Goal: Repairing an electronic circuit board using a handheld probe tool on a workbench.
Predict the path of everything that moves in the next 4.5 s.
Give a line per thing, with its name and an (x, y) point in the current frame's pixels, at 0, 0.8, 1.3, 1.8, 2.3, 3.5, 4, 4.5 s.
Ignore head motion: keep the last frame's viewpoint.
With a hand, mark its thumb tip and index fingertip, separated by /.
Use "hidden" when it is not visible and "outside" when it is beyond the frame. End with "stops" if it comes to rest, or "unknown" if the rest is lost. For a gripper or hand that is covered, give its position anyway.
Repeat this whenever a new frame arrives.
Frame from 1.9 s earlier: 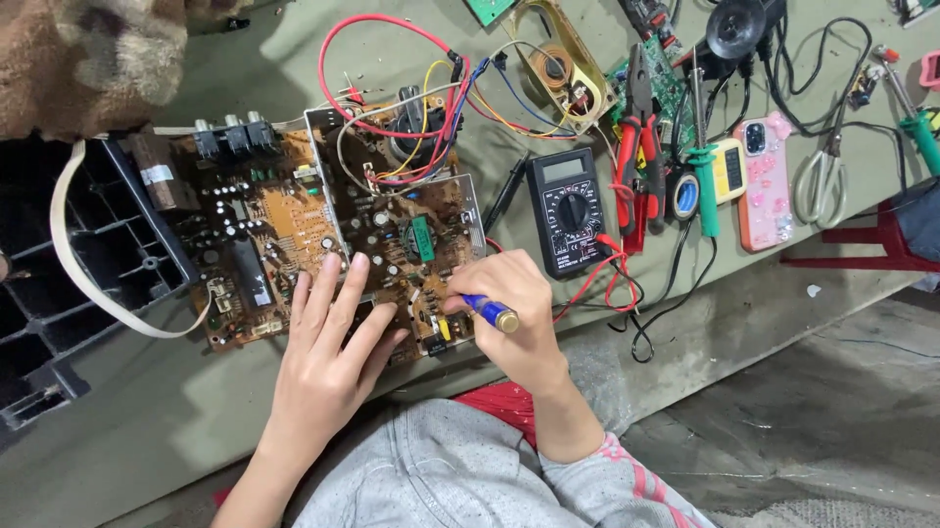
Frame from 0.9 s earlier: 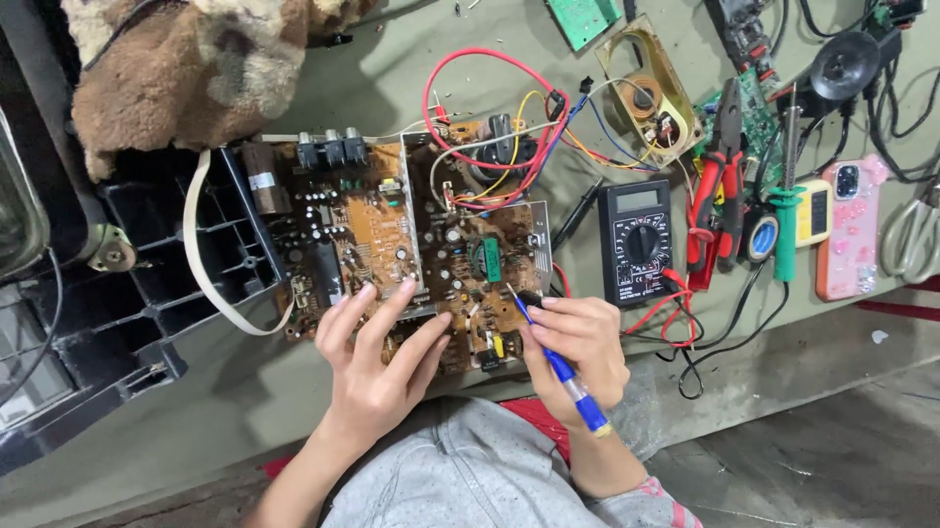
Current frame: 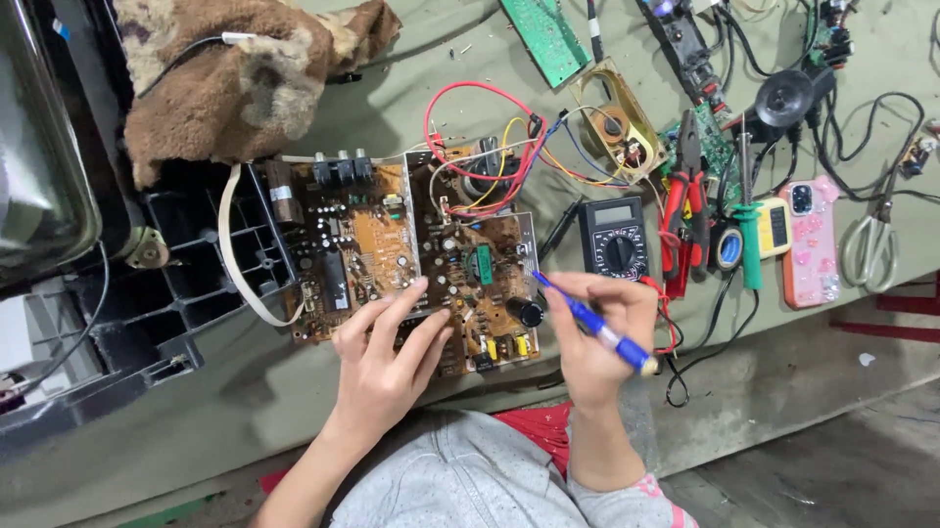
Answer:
blue tester screwdriver probe: (589, 318) (567, 265) (562, 263) (565, 268) (557, 270) (547, 275) stops
left hand: (446, 324)/(440, 314) (486, 291)/(485, 269) (480, 285)/(481, 267) (480, 285)/(480, 267) (468, 286)/(476, 264) (463, 287)/(470, 266) stops
right hand: (552, 292)/(592, 288) (522, 255)/(543, 260) (514, 248)/(536, 255) (519, 250)/(538, 258) (512, 253)/(535, 263) (501, 254)/(522, 263) stops

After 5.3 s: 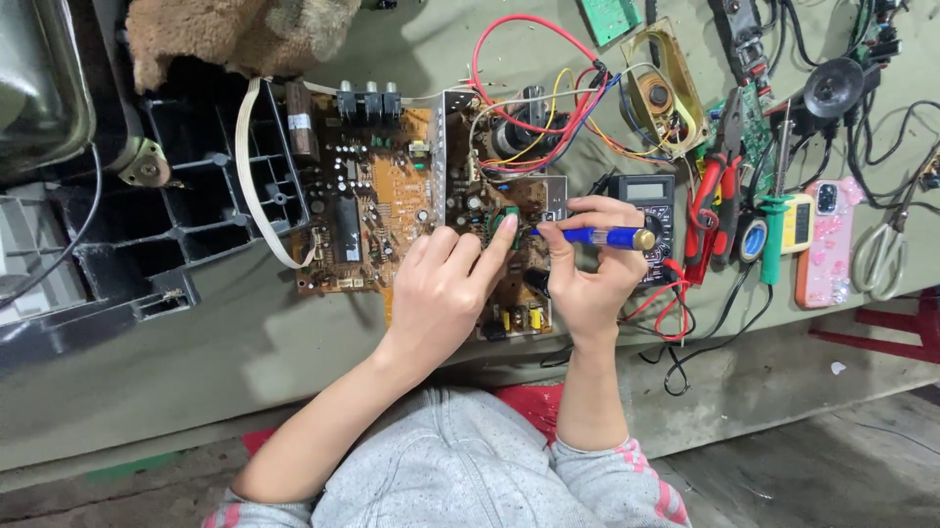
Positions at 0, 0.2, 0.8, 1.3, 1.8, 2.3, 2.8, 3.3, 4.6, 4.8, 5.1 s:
blue tester screwdriver probe: (590, 235) (590, 235) (615, 243) (594, 245) (647, 299) (528, 488) (567, 512) (516, 363) (498, 314) stops
left hand: (499, 248)/(513, 225) (501, 249)/(514, 225) (507, 251)/(517, 226) (502, 249)/(515, 225) (457, 317)/(477, 290) (464, 466)/(465, 445) (427, 468)/(386, 478) (487, 332)/(465, 269) (469, 348)/(461, 260) stops
right hand: (541, 216)/(565, 229) (541, 217)/(566, 228) (564, 222)/(579, 237) (550, 227)/(567, 242) (600, 273)/(620, 282) (465, 479)/(483, 466) (541, 507)/(529, 492) (499, 353)/(505, 348) (488, 306)/(486, 305) stops

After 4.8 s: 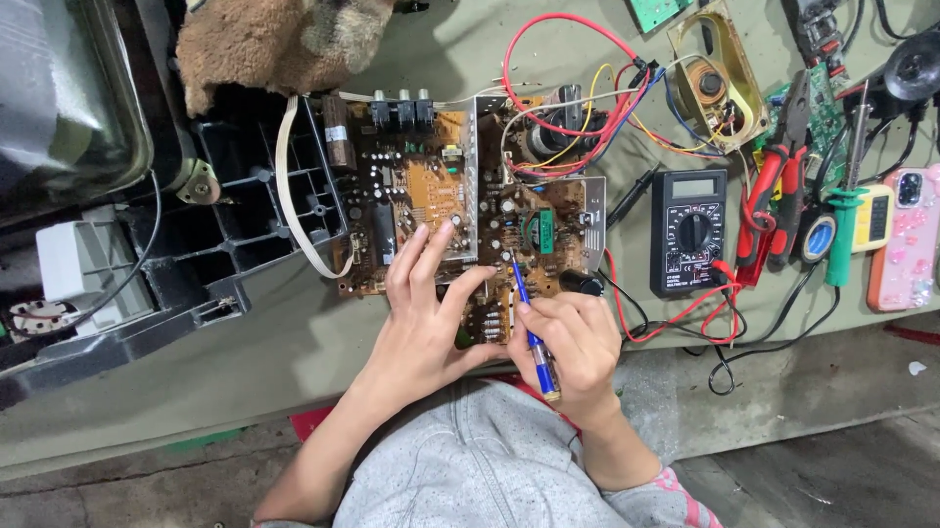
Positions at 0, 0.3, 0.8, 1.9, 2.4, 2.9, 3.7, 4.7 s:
blue tester screwdriver probe: (532, 327) (530, 326) (533, 320) (531, 301) (528, 300) (527, 298) (555, 357) (575, 360)
left hand: (505, 355)/(490, 272) (504, 354)/(492, 271) (506, 353)/(494, 271) (506, 354)/(494, 272) (506, 353)/(494, 272) (507, 351)/(494, 271) (517, 360)/(502, 271) (507, 324)/(507, 299)
right hand: (522, 314)/(520, 314) (521, 313)/(516, 312) (525, 308)/(522, 305) (520, 288)/(518, 285) (518, 288)/(516, 285) (518, 285)/(513, 285) (538, 352)/(541, 345) (552, 342)/(568, 348)

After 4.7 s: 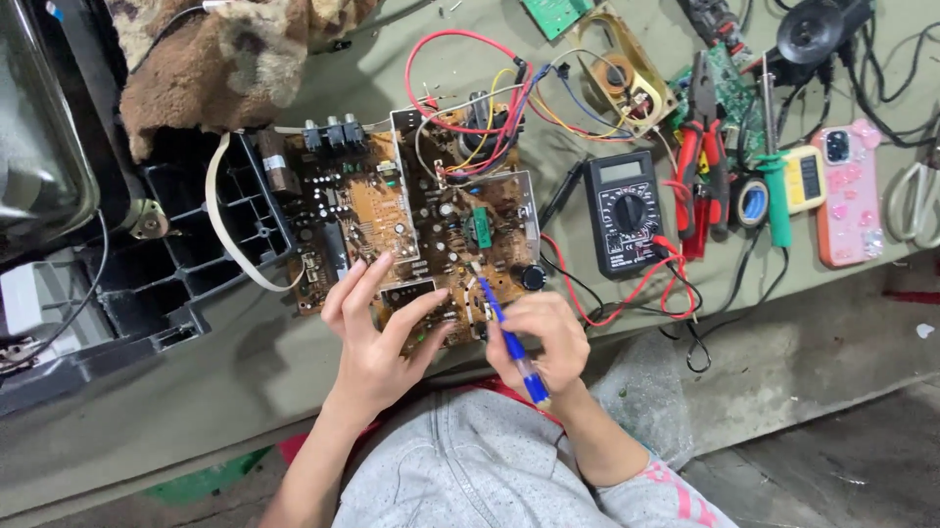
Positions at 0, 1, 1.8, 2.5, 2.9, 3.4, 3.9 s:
blue tester screwdriver probe: (510, 337) (467, 293) (468, 225) (456, 218) (461, 224) (476, 225) (473, 225)
left hand: (452, 315)/(442, 289) (430, 302)/(426, 278) (419, 303)/(411, 280) stops
right hand: (486, 323)/(502, 326) (452, 273)/(460, 284) (431, 220)/(447, 221) (419, 211)/(436, 219) (423, 220)/(440, 224) (441, 210)/(453, 220) (435, 213)/(450, 223)

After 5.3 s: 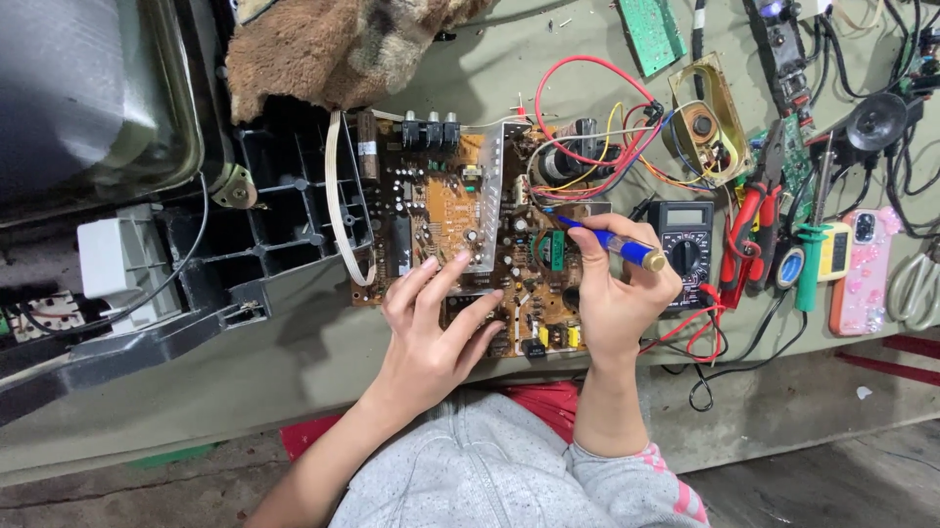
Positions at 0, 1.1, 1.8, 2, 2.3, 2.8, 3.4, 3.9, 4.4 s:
blue tester screwdriver probe: (604, 239) (554, 281) (550, 276) (552, 278) (554, 275) (545, 271) (557, 284) (552, 282) (559, 289)
left hand: (501, 319)/(500, 294) (506, 319)/(511, 286) (526, 312)/(523, 270) (524, 311)/(523, 269) (523, 312)/(524, 272) (522, 310)/(519, 278) (526, 307)/(520, 280) stops
right hand: (577, 219)/(589, 226) (533, 273)/(536, 269) (531, 258)/(530, 256) (534, 264)/(534, 263) (533, 258)/(535, 258) (527, 257)/(528, 256) (542, 262)/(543, 270) (538, 261)/(539, 272) (545, 267)/(547, 279)

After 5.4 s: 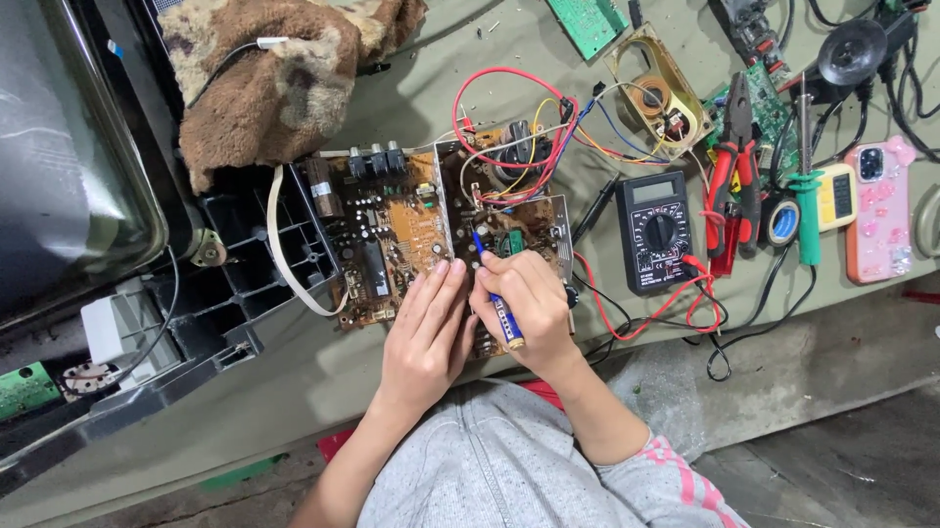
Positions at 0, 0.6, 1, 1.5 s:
blue tester screwdriver probe: (495, 290) (496, 288) (494, 289) (537, 323)
left hand: (480, 310)/(470, 283) (480, 311)/(470, 285) (480, 310)/(472, 289) (493, 324)/(497, 293)
right hand: (480, 270)/(481, 283) (483, 269)/(485, 279) (484, 268)/(483, 287) (525, 330)/(524, 315)

